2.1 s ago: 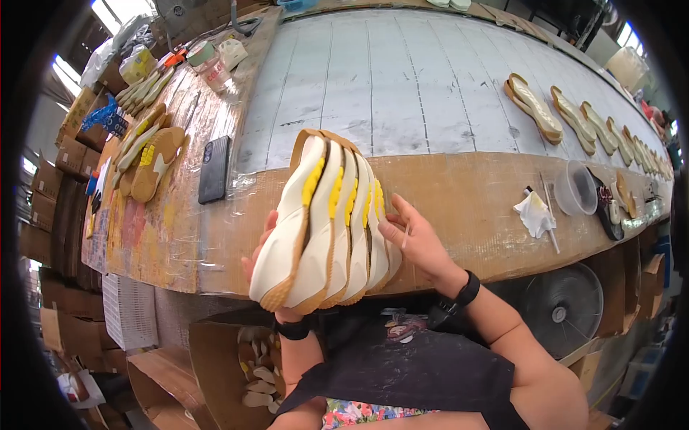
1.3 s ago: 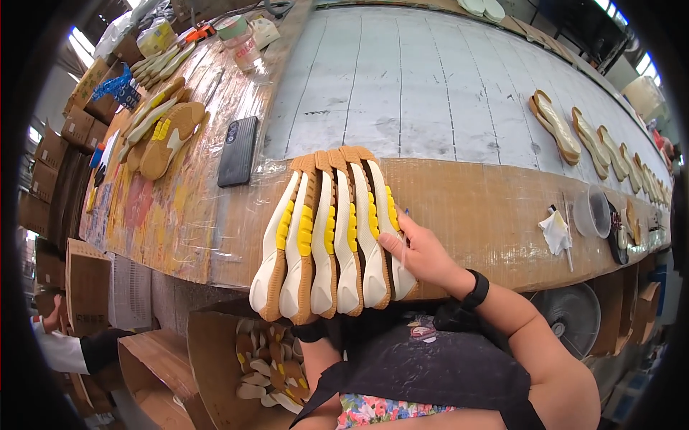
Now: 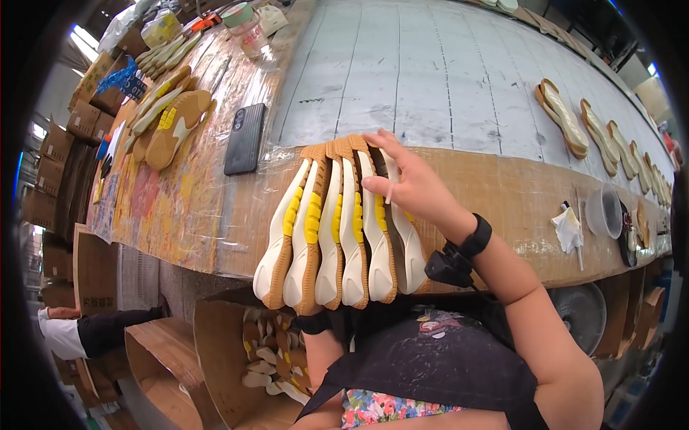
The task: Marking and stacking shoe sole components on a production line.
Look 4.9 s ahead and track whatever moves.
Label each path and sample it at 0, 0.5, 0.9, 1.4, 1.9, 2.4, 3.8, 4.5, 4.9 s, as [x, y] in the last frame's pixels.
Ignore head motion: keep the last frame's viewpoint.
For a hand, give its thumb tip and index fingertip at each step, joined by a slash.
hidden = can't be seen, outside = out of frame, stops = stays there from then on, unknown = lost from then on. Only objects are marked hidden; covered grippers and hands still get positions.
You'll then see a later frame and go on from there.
stack of six white and tan soles: [336, 224] [335, 229] [335, 226] [387, 205] [180, 70] [162, 95] stops
pair of white and tan soles: [562, 118] [562, 118] [562, 118] [562, 118] [562, 118] [562, 118] [529, 102] [420, 176] [448, 203]
thin pen with blue tip: [391, 181] [382, 172] [386, 184] hidden hidden hidden hidden [484, 220] [508, 241]
right hand: [368, 184]/[369, 137] [361, 185]/[350, 163] [365, 183]/[359, 149] [420, 208]/[402, 210] [186, 46]/[167, 62] [324, 161]/[323, 170] [536, 118]/[534, 118] [440, 234]/[474, 163] [432, 283]/[511, 195]

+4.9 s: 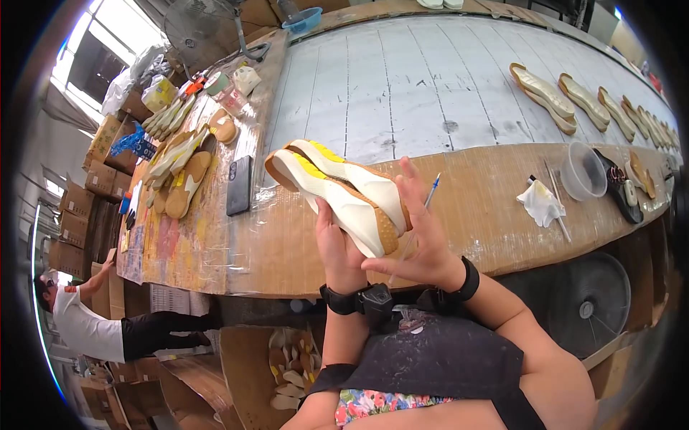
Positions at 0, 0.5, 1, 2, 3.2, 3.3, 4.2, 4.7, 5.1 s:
pair of white and tan soles: [339, 196] [350, 203] [379, 213] [390, 220] [390, 220] [390, 220] [390, 220] [395, 224] [400, 228]
pair of white and tan soles: [543, 98] [543, 98] [543, 98] [543, 98] [533, 87] [498, 78] [394, 189] [397, 236] [440, 238]
thin pen with blue tip: [418, 217] [450, 260] [451, 253] hidden hidden hidden [466, 198] [490, 258] [494, 240]
left hand: [317, 195]/[341, 172] [342, 218]/[349, 185] [371, 233]/[376, 212] [336, 233]/[337, 222] [345, 242]/[344, 232] [336, 247]/[328, 235] [322, 209]/[343, 172] [359, 248]/[376, 217] [393, 255]/[400, 219]
right hand: [365, 264]/[396, 177] [423, 269]/[421, 220] [422, 255]/[419, 207] [464, 129]/[459, 134] [534, 119]/[532, 110] [505, 115]/[499, 106] [405, 235]/[437, 134] [461, 281]/[439, 219] [459, 235]/[443, 181]

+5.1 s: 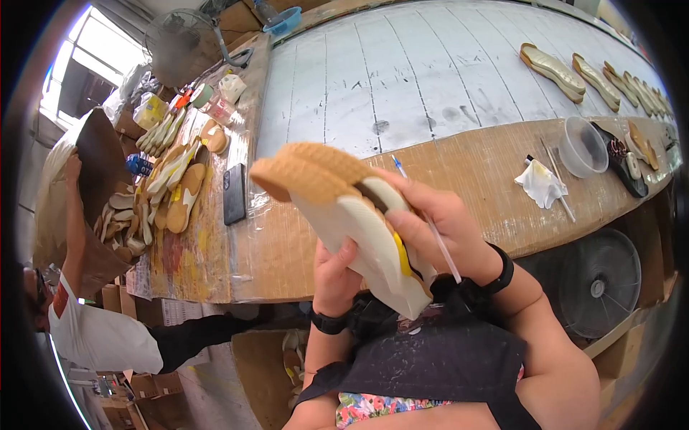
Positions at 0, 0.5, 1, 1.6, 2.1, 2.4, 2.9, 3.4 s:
pair of white and tan soles: [365, 216] [370, 219] [334, 237] [340, 244] [229, 210] [116, 180] hidden hidden
pair of white and tan soles: [347, 220] [329, 223] [295, 259] [303, 251] [192, 216] [103, 208] hidden hidden
thin pen with blue tip: [426, 219] [396, 239] [363, 232] hidden hidden hidden [375, 150] [413, 150]
left hand: [343, 240]/[352, 208] [312, 216]/[321, 206] [290, 256]/[310, 240] [310, 246]/[318, 228] [293, 257]/[288, 256] [295, 258]/[292, 256] [290, 262]/[288, 261] [285, 263]/[283, 263]
right hand: [389, 217]/[372, 171] [374, 232]/[378, 208] [337, 239]/[336, 219] [356, 251]/[348, 244] [237, 193]/[236, 198] [134, 184]/[143, 184] [349, 146]/[347, 147] [405, 137]/[403, 131]

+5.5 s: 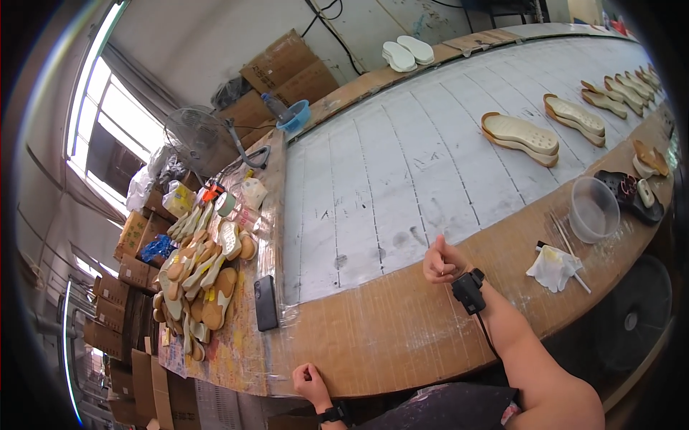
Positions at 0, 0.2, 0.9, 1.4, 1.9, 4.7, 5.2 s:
right hand: [442, 235]/[443, 271] [440, 247]/[436, 268] [415, 232]/[411, 242] [416, 233]/[409, 237] [415, 253]/[419, 225] [417, 249]/[413, 234] [418, 248]/[413, 234]

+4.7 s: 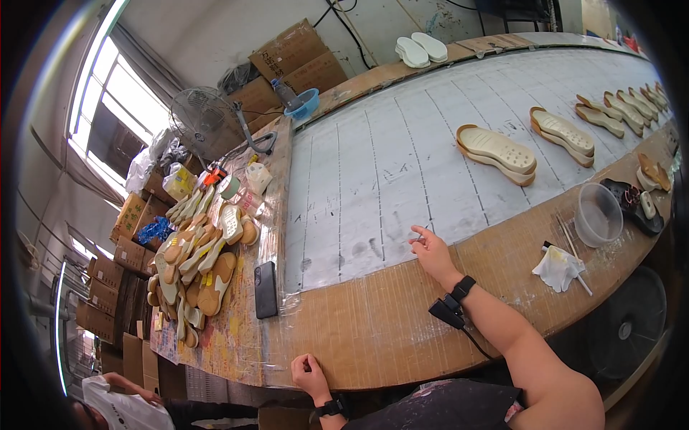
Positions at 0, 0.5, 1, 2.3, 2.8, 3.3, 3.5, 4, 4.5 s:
thin pen with blue tip: [418, 238] [418, 238] [420, 237] [424, 237] [428, 236] [430, 236] [431, 236] [433, 235] [438, 233]
right hand: [416, 243]/[412, 228] [416, 243]/[413, 229] [418, 243]/[415, 227] [422, 242]/[418, 227] [425, 241]/[421, 226] [427, 241]/[424, 226] [429, 240]/[424, 226] [435, 238]/[427, 224] [439, 235]/[432, 221]

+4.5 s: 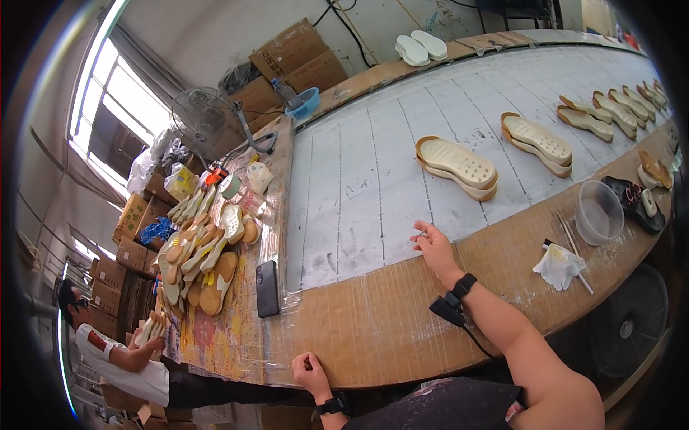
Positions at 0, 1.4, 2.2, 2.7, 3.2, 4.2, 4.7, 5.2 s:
pair of white and tan soles: [456, 167] [456, 167] [456, 167] [456, 167] [440, 176] [305, 330] [330, 373] outside
thin pen with blue tip: [421, 235] [415, 260] [430, 246] [479, 228] hidden hidden [458, 385] [527, 374]
left hand: [311, 354]/[310, 356] [316, 361]/[314, 360] [317, 362]/[315, 360] [318, 366]/[316, 363] [315, 371]/[313, 368] [343, 298]/[340, 276] [333, 307]/[356, 274] [370, 368]/[402, 328]
right hand: [421, 237]/[415, 223] [426, 241]/[417, 231] [432, 240]/[425, 226] [472, 196]/[469, 190] [474, 165]/[476, 174] [418, 274]/[413, 240] [400, 372]/[424, 256] [478, 374]/[452, 316]

